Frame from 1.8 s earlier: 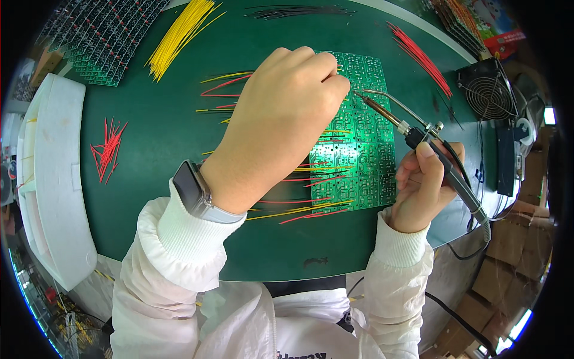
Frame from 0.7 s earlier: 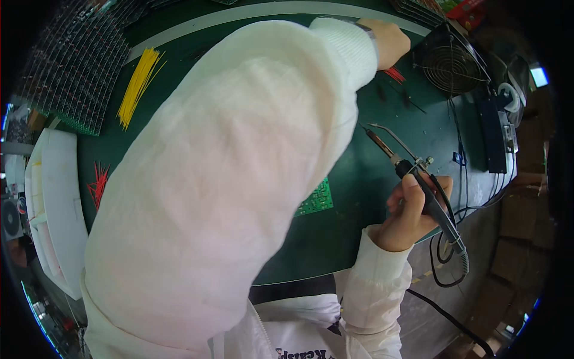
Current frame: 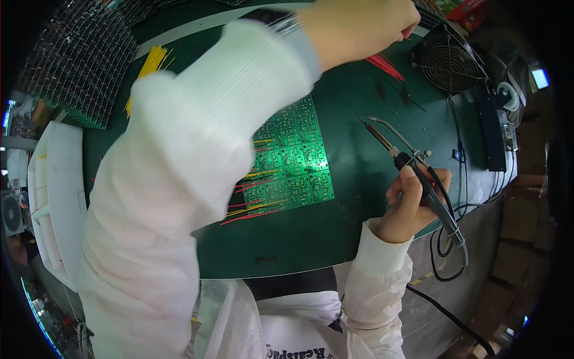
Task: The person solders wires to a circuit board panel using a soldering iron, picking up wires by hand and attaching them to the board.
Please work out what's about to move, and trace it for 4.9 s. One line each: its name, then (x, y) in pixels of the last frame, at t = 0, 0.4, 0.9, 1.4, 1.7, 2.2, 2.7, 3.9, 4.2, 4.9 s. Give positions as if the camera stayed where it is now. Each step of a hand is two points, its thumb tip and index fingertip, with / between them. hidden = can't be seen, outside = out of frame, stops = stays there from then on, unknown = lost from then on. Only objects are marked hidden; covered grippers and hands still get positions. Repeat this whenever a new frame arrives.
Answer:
soldering iron with solder feeder: (413, 172) (409, 174) (361, 179) (354, 176) (352, 176) (351, 176) (351, 176) (404, 180) (403, 180) (384, 185)
long red wire: hidden (260, 113) (270, 136) (270, 135) (270, 135) (270, 134) (270, 134) hidden hidden hidden
left hand: (398, 33)/(389, 34) (257, 131)/(256, 124) (260, 143)/(259, 136) (260, 142)/(260, 135) (261, 142)/(262, 134) (261, 142)/(262, 134) (260, 142)/(261, 134) (376, 46)/(375, 46) (369, 47)/(366, 48) (253, 140)/(258, 132)
right hand: (406, 163)/(417, 174) (405, 167)/(413, 179) (354, 171)/(373, 184) (348, 170)/(369, 183) (344, 168)/(367, 181) (344, 168)/(367, 181) (343, 169)/(366, 182) (383, 183)/(406, 180) (383, 182)/(406, 178) (367, 189)/(391, 182)

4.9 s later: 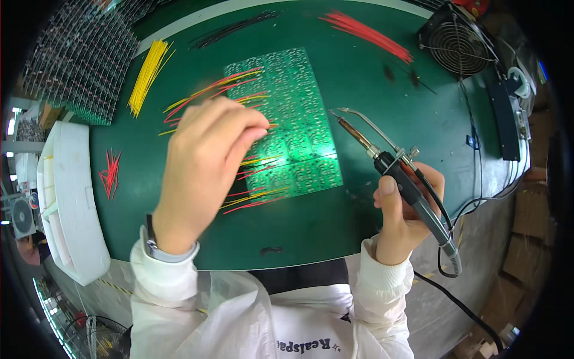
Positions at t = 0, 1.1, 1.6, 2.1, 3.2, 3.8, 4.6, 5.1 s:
soldering iron with solder feeder: (396, 173) (369, 197) (366, 195) (363, 195) (432, 180) (426, 183) (388, 220) (385, 222)
long red wire: (271, 125) (286, 149) hidden hidden hidden hidden (229, 166) (229, 166)
long red wire: hidden hidden hidden hidden hidden (407, 42) (300, 182) (295, 180)
left hand: (253, 129)/(258, 120) (267, 158)/(272, 149) (268, 160)/(273, 148) (270, 159)/(274, 150) (362, 45)/(355, 45) (396, 33)/(393, 34) (277, 191)/(280, 184) (272, 190)/(277, 181)
right hand: (378, 178)/(403, 170) (366, 196)/(382, 201) (362, 196)/(380, 201) (357, 196)/(380, 204) (431, 177)/(438, 181) (423, 177)/(433, 187) (393, 218)/(402, 218) (390, 223)/(401, 223)

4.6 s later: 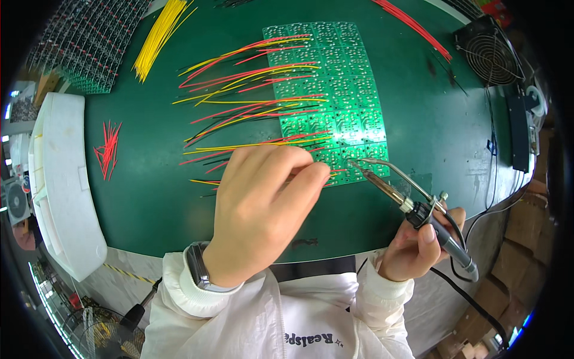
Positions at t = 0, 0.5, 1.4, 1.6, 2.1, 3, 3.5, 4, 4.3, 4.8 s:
soldering iron with solder feeder: (423, 219) (419, 220) (404, 221) (403, 222) (404, 222) (469, 122) (436, 66) (439, 66) (436, 63) (441, 73)
long red wire: (335, 171) (330, 168) (326, 165) (327, 165) (327, 165) (256, 178) hidden hidden hidden hidden
left hand: (309, 180)/(319, 173) (303, 178)/(315, 170) (296, 173)/(310, 168) (297, 173)/(310, 168) (296, 173)/(309, 168) (185, 104)/(185, 92) (124, 137)/(119, 136) (116, 118)/(118, 118) (127, 99)/(133, 101) (281, 37)/(286, 27)
right hand: (433, 219)/(433, 217) (429, 224)/(430, 222) (414, 227)/(420, 225) (412, 228)/(419, 227) (408, 232)/(415, 227) (479, 123)/(472, 115) (423, 46)/(432, 55) (424, 46)/(431, 55) (419, 46)/(429, 56) (420, 53)/(430, 63)

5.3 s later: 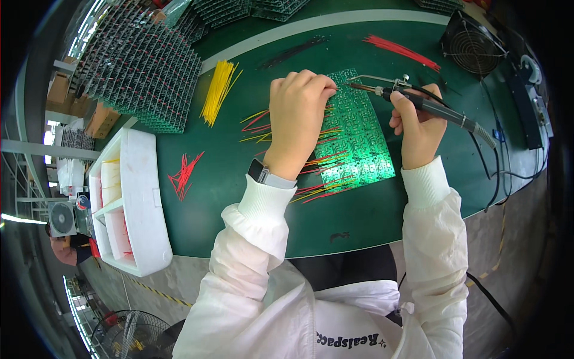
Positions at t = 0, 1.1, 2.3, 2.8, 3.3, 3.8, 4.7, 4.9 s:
soldering iron with solder feeder: (414, 101) (407, 102) (420, 94) (418, 94) (419, 95) (418, 95) (419, 130) (415, 131)
short red wire: hidden (338, 88) (327, 91) stops
left hand: (331, 90)/(330, 88) (332, 90)/(330, 88) (267, 96)/(263, 81) (194, 160)/(192, 158) (192, 158)/(190, 158) (193, 152)/(192, 148) (337, 111)/(333, 110) (338, 110)/(334, 110)
right hand: (390, 91)/(405, 98) (384, 94)/(401, 101) (403, 82)/(418, 89) (400, 84)/(416, 90) (396, 84)/(413, 89) (394, 84)/(411, 88) (402, 122)/(417, 124) (398, 125)/(412, 127)

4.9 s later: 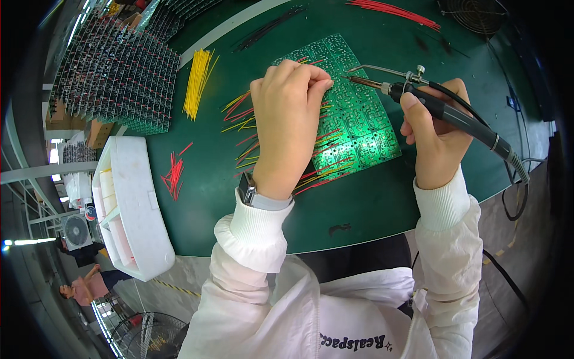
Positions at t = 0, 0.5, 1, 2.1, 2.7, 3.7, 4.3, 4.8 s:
soldering iron with solder feeder: (422, 100) (419, 101) (416, 100) (434, 92) (432, 91) (432, 103) (433, 132) (427, 135)
short red wire: hidden (335, 80) (335, 80) (324, 86) stops
short red wire: hidden hidden hidden hidden hidden (295, 117) (340, 111) (341, 111)
left hand: (328, 84)/(323, 84) (329, 84)/(324, 85) (330, 83)/(323, 80) (252, 96)/(246, 79) (184, 145)/(181, 144) (282, 127)/(280, 116) (332, 114)/(331, 112) (335, 114)/(335, 115)
right hand: (399, 94)/(417, 95) (392, 95)/(411, 97) (392, 95)/(411, 97) (414, 80)/(431, 86) (409, 82)/(429, 86) (414, 99)/(434, 102) (414, 131)/(432, 128) (410, 134)/(430, 132)

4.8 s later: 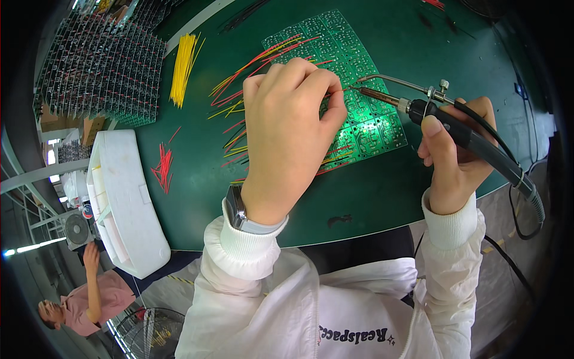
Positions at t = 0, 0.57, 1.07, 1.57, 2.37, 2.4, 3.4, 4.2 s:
soldering iron with solder feeder: (437, 118) (435, 119) (442, 116) (455, 91) (454, 121) (453, 122) (450, 156) (471, 141)
short red wire: (174, 135) (174, 135) (174, 135) (174, 135) (298, 131) (313, 129) (356, 122) hidden
left hand: (332, 95)/(332, 95) (331, 95)/(329, 94) (332, 95)/(330, 93) (266, 108)/(258, 92) (259, 139)/(257, 130) (285, 137)/(284, 129) (341, 130)/(348, 122) (339, 134)/(347, 118)
right hand: (417, 117)/(439, 116) (415, 118)/(439, 116) (429, 111)/(450, 114) (451, 84)/(456, 87) (445, 117)/(456, 118) (446, 120)/(458, 121) (437, 157)/(453, 157) (466, 150)/(479, 138)

